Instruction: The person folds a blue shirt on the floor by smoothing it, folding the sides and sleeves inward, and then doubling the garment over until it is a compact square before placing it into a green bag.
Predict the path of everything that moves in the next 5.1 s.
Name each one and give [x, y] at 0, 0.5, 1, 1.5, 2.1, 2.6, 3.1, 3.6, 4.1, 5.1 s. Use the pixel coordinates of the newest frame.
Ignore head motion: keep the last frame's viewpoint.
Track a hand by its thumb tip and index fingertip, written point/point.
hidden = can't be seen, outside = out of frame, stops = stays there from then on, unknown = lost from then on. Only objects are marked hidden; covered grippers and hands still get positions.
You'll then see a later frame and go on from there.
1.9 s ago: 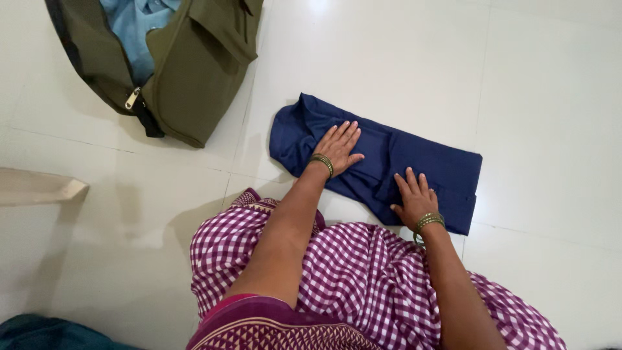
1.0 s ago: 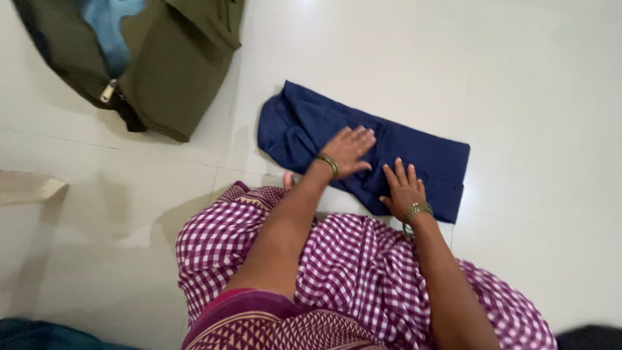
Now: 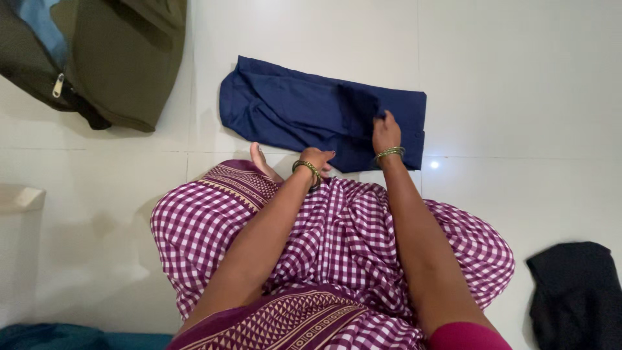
navy blue shirt: [325, 113] [322, 113] [325, 115] [325, 113] [326, 114] [327, 113] [323, 119] [326, 122] [328, 129] [325, 130]
left hand: [331, 152]/[328, 158] [330, 156]/[318, 164] [333, 141]/[332, 147] [326, 135]/[322, 132] [314, 128]/[308, 124] [304, 118]/[301, 114] [268, 130]/[262, 126] [269, 139]/[256, 133] [357, 129]/[353, 109] [366, 135]/[362, 111]
right hand: [377, 117]/[380, 111] [367, 121]/[379, 107] [376, 123]/[380, 110] [377, 122]/[382, 108] [371, 136]/[372, 116] [362, 148]/[365, 119] [358, 152]/[361, 120] [359, 151]/[360, 122] [385, 139]/[382, 121] [397, 119]/[414, 105]

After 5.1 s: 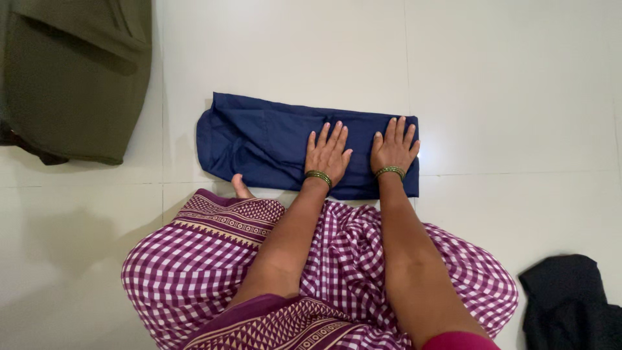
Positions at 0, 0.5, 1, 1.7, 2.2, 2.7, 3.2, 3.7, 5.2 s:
navy blue shirt: [308, 148] [320, 150] [317, 150] [316, 147] [311, 150] [309, 151] [303, 155] [315, 162] [253, 138]
left hand: [350, 152]/[344, 128] [284, 128]/[264, 108] [339, 131]/[321, 99] [293, 117]/[276, 93] [234, 105]/[209, 91] [219, 139]/[204, 125] [209, 135]/[198, 133] [190, 125]/[185, 126] [211, 133]/[203, 128]
right hand: [379, 135]/[396, 120] [382, 135]/[400, 120] [383, 134]/[401, 119] [381, 134]/[399, 118] [380, 135]/[397, 119] [404, 138]/[423, 136] [386, 158]/[407, 168] [408, 151]/[426, 146] [306, 154]/[314, 154]

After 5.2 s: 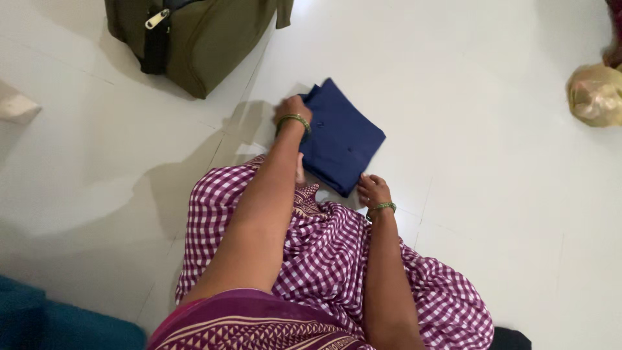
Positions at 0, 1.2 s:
navy blue shirt: [335, 138] [259, 44]
left hand: [307, 116]/[299, 108] outside

